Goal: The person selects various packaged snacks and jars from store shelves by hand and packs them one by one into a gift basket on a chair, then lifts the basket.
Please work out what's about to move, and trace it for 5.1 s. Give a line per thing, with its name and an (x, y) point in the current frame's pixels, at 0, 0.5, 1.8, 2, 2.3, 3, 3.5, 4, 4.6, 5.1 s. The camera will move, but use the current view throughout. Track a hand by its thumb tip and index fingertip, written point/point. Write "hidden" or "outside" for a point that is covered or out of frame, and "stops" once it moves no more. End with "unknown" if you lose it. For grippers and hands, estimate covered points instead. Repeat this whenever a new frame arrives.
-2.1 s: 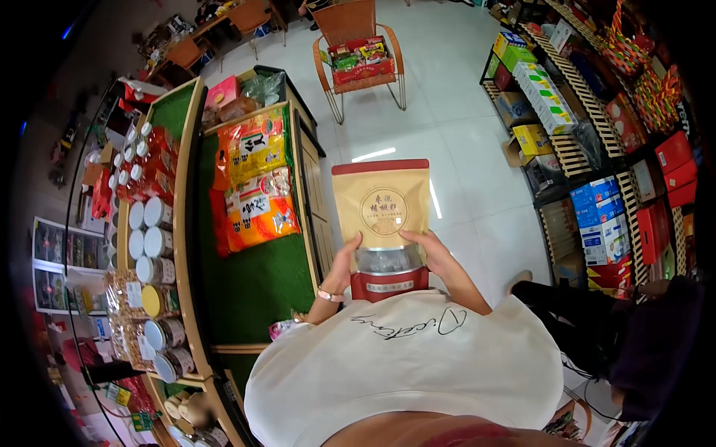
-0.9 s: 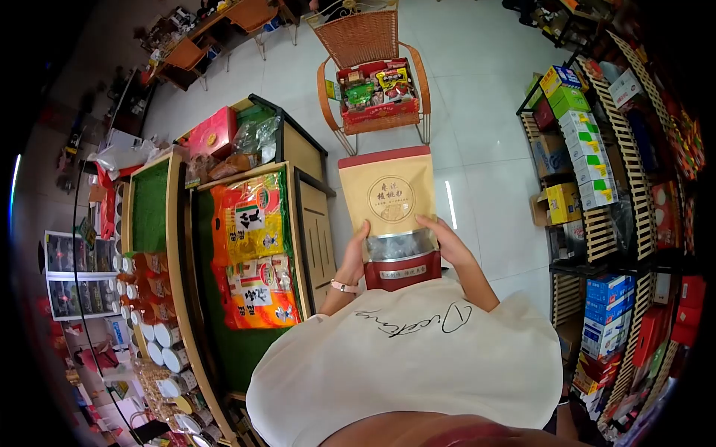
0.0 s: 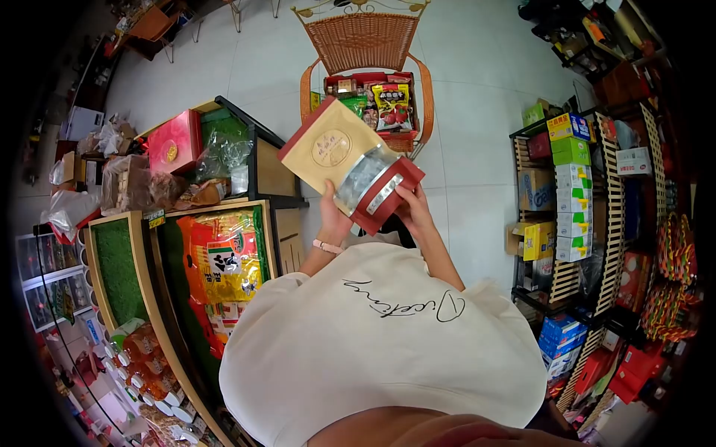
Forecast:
tan and red snack pouch: (351, 165) (363, 126) (354, 95) (356, 105) (360, 102) (361, 106) (360, 119) (358, 105) (356, 112) (356, 112)
yellow and black snack bag: (392, 106) (392, 106) (392, 106) (392, 106) (392, 106) (396, 98) (402, 91) (397, 86) (394, 89) hidden
left hand: (328, 178)/(348, 170) (357, 136)/(358, 132) (340, 147)/(341, 148) (346, 168)/(346, 169) (373, 97)/(369, 93) (391, 103)/(390, 96) (394, 111)/(391, 108) (373, 113)/(370, 106) (349, 143)/(349, 146) (386, 307)/(388, 306)
right hand: (399, 187)/(404, 172) (401, 123)/(404, 120) (370, 91)/(374, 76) (369, 102)/(368, 89) (394, 95)/(396, 92) (399, 101)/(405, 95) (404, 96)/(410, 86) (389, 94)/(393, 81) (399, 114)/(397, 101) (361, 171)/(357, 168)

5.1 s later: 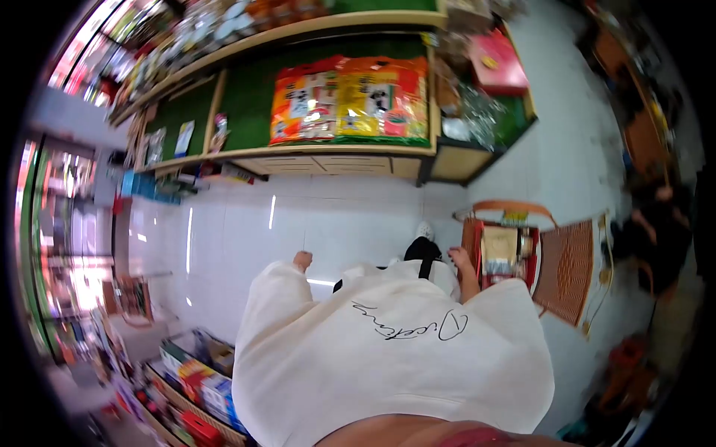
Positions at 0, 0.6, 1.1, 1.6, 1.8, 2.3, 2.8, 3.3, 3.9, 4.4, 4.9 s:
white and blue milk tablet pouch: hidden (184, 140) (184, 140) (184, 140) (184, 140) (184, 140) (184, 140) (184, 140) (183, 139) (169, 130) (159, 162)
left hand: (312, 254)/(312, 256) (306, 235)/(307, 238) (292, 245)/(295, 248) unknown
right hand: (447, 252)/(450, 248) (407, 184)/(409, 188) (321, 162)/(324, 164) (295, 169)/(302, 168) (253, 167)/(258, 167) (231, 178)/(236, 178) (190, 153)/(193, 154) (194, 152)/(196, 154) (184, 145)/(192, 143) (166, 139)/(175, 135) (154, 171)/(163, 170)

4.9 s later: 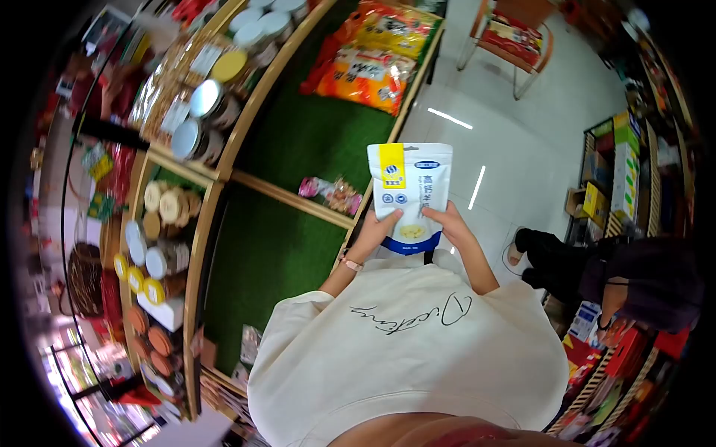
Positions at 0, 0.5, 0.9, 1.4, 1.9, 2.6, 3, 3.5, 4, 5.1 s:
white and blue milk tablet pouch: (409, 197) (505, 160) (522, 124) (537, 58) (528, 42) (549, 20) (555, 33) (517, 26) (500, 23) (501, 25)
left hand: (400, 213)/(402, 205) (502, 185)/(500, 174) (521, 134)/(520, 130) (530, 55)/(530, 55) (526, 39)/(525, 41) (549, 23)/(545, 24) (551, 28)/(550, 30) (515, 23)/(511, 25) (496, 20)/(493, 23) (488, 14)/(485, 17)
right hand: (424, 209)/(422, 198) (520, 174)/(518, 165) (533, 138)/(528, 134) (536, 68)/(533, 68) (535, 47)/(532, 46) (557, 21)/(555, 23) (555, 33)/(554, 35) (522, 24)/(519, 28) (508, 22)/(510, 26) (517, 26)/(518, 30)

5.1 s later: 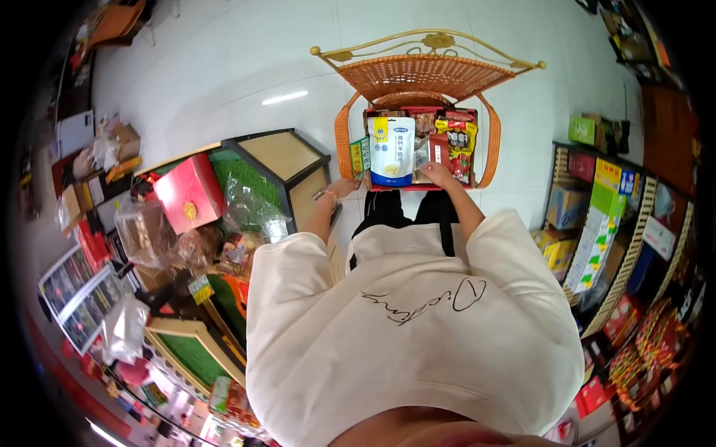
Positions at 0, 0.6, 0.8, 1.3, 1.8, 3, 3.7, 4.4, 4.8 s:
left hand: (359, 188)/(357, 182) (434, 247)/(430, 243) (444, 255)/(441, 252) (428, 307)/(426, 302) (475, 333)/(475, 329) (435, 376)/(435, 372) (418, 390)/(418, 387) (379, 405)/(380, 401) outside
right hand: (421, 170)/(423, 171) (483, 172)/(483, 171) (487, 170)/(487, 171) (418, 203)/(419, 199) (433, 290)/(433, 284) (380, 341)/(380, 337) (373, 389)/(373, 386) (355, 386)/(358, 382) (326, 441)/(324, 441)

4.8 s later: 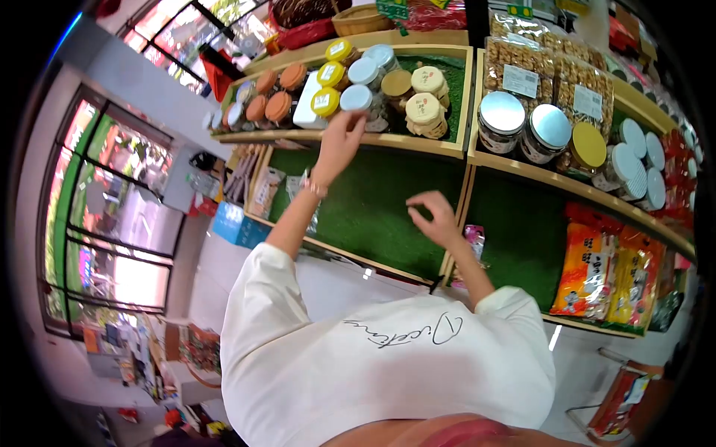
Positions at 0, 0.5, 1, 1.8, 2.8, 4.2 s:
clear jar of dried plums with pale lid: (383, 60) (387, 58) (389, 32) (303, 193) (482, 423) hidden
left hand: (364, 123)/(365, 117) (397, 64)/(391, 42) (394, 45)/(374, 13) (251, 212)/(271, 140) (436, 446)/(533, 395) unknown
right hand: (414, 212)/(415, 205) (444, 156)/(437, 139) (444, 154)/(437, 141) (330, 271)/(326, 264) (410, 420)/(413, 415) unknown

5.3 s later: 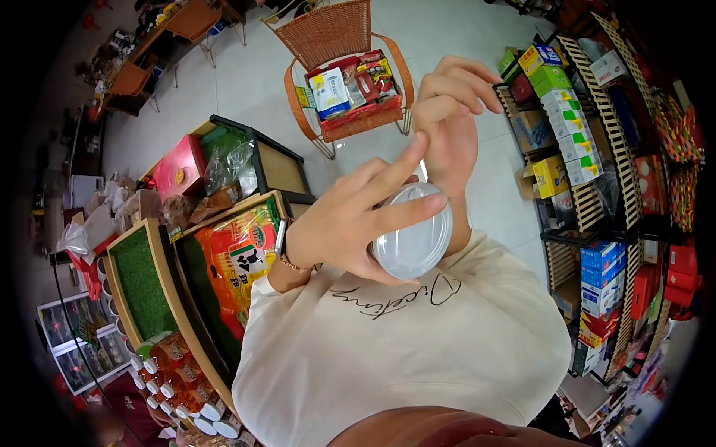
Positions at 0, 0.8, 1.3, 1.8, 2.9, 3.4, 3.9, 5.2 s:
clear jar of dried plums with pale lid: (409, 231) (340, 251) (326, 259) (315, 258) (289, 148) (266, 176) (255, 158) (334, 68)
left hand: (416, 268)/(441, 199) (346, 283)/(363, 237) (332, 290)/(347, 246) (321, 298)/(335, 246) (305, 161)/(277, 98) (275, 201)/(254, 111) (254, 171)/(253, 109) (343, 74)/(328, 55)
right hand: (467, 70)/(501, 87) (429, 69)/(463, 77) (419, 75)/(450, 91) (419, 76)/(445, 96) (271, 209)/(239, 198) (268, 216)/(227, 208) (254, 202)/(234, 193) (347, 83)/(330, 71)

